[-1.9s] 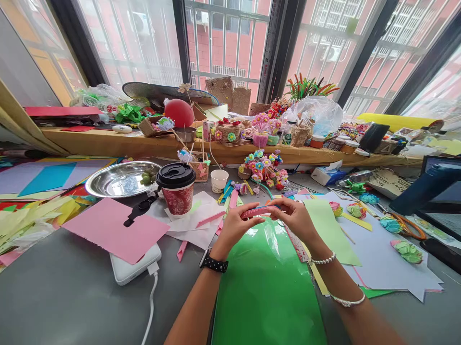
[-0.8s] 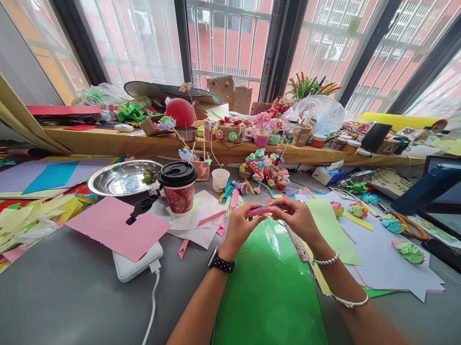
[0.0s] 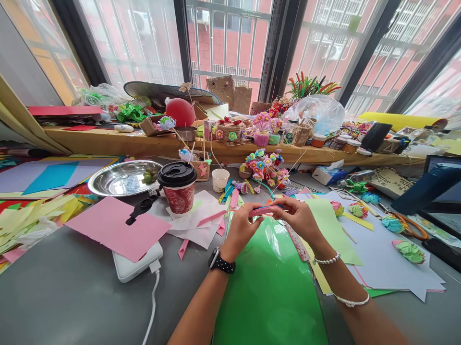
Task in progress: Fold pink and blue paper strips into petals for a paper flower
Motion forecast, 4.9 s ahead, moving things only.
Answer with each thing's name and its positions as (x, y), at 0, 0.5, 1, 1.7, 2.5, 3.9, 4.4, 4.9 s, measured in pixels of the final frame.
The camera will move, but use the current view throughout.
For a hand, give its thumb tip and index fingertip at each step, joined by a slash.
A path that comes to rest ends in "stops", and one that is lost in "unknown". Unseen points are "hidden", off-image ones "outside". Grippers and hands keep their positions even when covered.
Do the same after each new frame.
bundle of folded pink and blue paper strips: (263, 210) (263, 210) (262, 212) (263, 212) (261, 218) (241, 203) (251, 204) (256, 203)
left hand: (262, 218)/(264, 208) (266, 214)/(264, 208) (266, 214)/(263, 206) (268, 217)/(263, 208) (266, 219)/(260, 219) (244, 203)/(241, 202) (250, 208)/(250, 207) (254, 209)/(251, 208)
right hand: (272, 208)/(270, 206) (272, 208)/(270, 205) (273, 211)/(270, 207) (271, 213)/(270, 210) (267, 217)/(265, 218) (266, 232)/(255, 232) (258, 214)/(257, 204) (262, 203)/(264, 213)

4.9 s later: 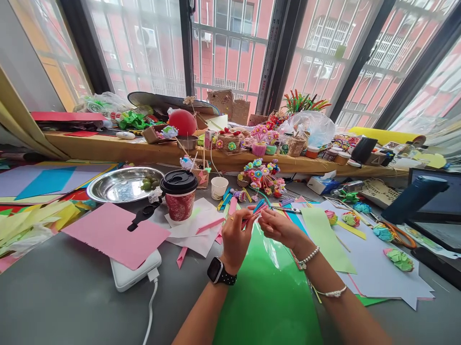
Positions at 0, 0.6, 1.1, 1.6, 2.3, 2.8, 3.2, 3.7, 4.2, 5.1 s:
bundle of folded pink and blue paper strips: (255, 211) (253, 211) (255, 226) (260, 227) (258, 216) (257, 212) (258, 211) (256, 209) (255, 210) (278, 250)
left hand: (253, 217)/(251, 216) (256, 213)/(248, 210) (259, 226)/(264, 232) (264, 236)/(267, 243) (259, 217)/(258, 222) (256, 216)/(252, 221) (251, 214)/(254, 221) (250, 209)/(253, 222) (253, 207)/(250, 223) (275, 241)/(264, 258)
right hand: (261, 211)/(263, 220) (257, 208)/(258, 212) (259, 216)/(261, 223) (262, 220)/(266, 227) (264, 208)/(264, 215) (260, 208)/(260, 214) (263, 208)/(261, 215) (258, 217)/(260, 227) (260, 219)/(260, 228) (272, 244)/(276, 252)

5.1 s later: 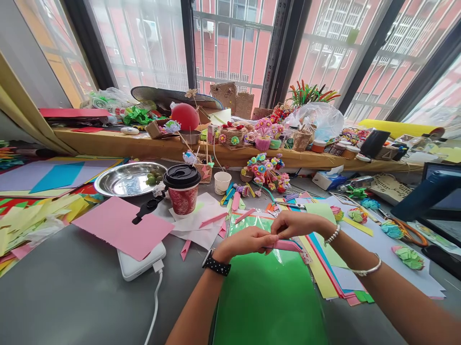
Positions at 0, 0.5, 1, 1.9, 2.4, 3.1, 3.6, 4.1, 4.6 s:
bundle of folded pink and blue paper strips: (281, 245) (265, 215) (264, 209) (257, 203) (269, 215) (286, 248) (269, 219) (266, 210) (263, 209)
left hand: (278, 236)/(266, 253) (263, 219)/(258, 221) (262, 214)/(260, 216) (252, 203)/(257, 216) (266, 209)/(262, 225) (285, 239)/(274, 258) (270, 224)/(264, 226) (265, 216)/(259, 213) (261, 215)/(258, 214)
right hand: (275, 239)/(278, 247) (275, 204)/(273, 208) (277, 211)/(276, 219) (262, 217)/(262, 225) (270, 225)/(276, 234) (282, 246)/(285, 253) (277, 210)/(279, 217) (273, 212)/(274, 219) (270, 219)/(272, 228)

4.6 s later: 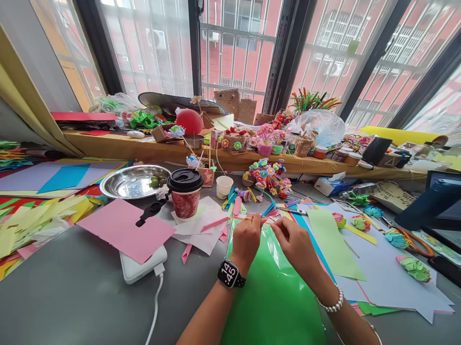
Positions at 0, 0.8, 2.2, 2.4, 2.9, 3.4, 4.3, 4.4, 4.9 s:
bundle of folded pink and blue paper strips: (265, 214) (269, 218) (274, 223) (273, 225) (283, 231) (284, 229) (272, 209) (272, 209) (273, 216)
left hand: (263, 220)/(259, 219) (265, 224)/(266, 220) (272, 220)/(275, 220) (272, 221)/(275, 221) (277, 232)/(279, 232) (275, 232)/(282, 235) (268, 219)/(269, 227) stops
right hand: (272, 224)/(274, 233) (276, 227)/(276, 234) (276, 230)/(276, 238) (276, 231)/(276, 236) (279, 236)/(274, 218) (281, 234)/(275, 226) (276, 218)/(275, 219) (278, 219)/(279, 224) (280, 222)/(283, 229)

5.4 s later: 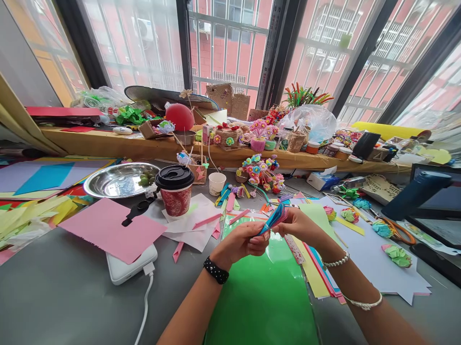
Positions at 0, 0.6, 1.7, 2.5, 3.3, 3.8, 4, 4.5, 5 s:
bundle of folded pink and blue paper strips: (272, 220) (271, 220) (268, 219) (272, 224) (268, 211) (269, 215) (271, 218) (272, 220) (268, 210)
left hand: (266, 225)/(262, 241) (265, 224)/(271, 235) (263, 219)/(262, 233) (262, 229)/(263, 241) (263, 219)/(264, 215) (261, 219)/(262, 230) (261, 222)/(262, 233) (260, 225)/(260, 233) (262, 221)/(263, 211)
right hand: (269, 229)/(272, 230) (271, 224)/(268, 231) (270, 228)/(270, 220) (266, 234)/(265, 227) (264, 219)/(262, 214) (267, 225)/(267, 223) (268, 228)/(269, 228) (268, 232)/(264, 220) (264, 216)/(261, 208)

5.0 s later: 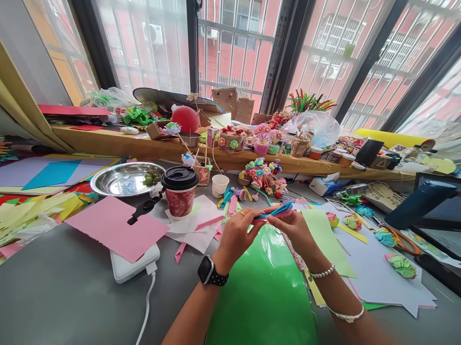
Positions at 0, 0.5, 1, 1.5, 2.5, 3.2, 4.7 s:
bundle of folded pink and blue paper strips: (272, 214) (273, 218) (271, 225) (268, 227) (267, 228) (262, 230) (249, 216)
left hand: (265, 224)/(266, 215) (268, 226)/(269, 229) (267, 224)/(264, 242) (264, 224)/(266, 239) (263, 225)/(265, 240) (261, 224)/(263, 238) (249, 209)/(247, 212)
right hand: (268, 220)/(265, 211) (270, 231)/(269, 222) (269, 234)/(268, 228) (270, 236)/(268, 231) (271, 228)/(264, 221) (271, 227)/(261, 227) (249, 217)/(248, 221)

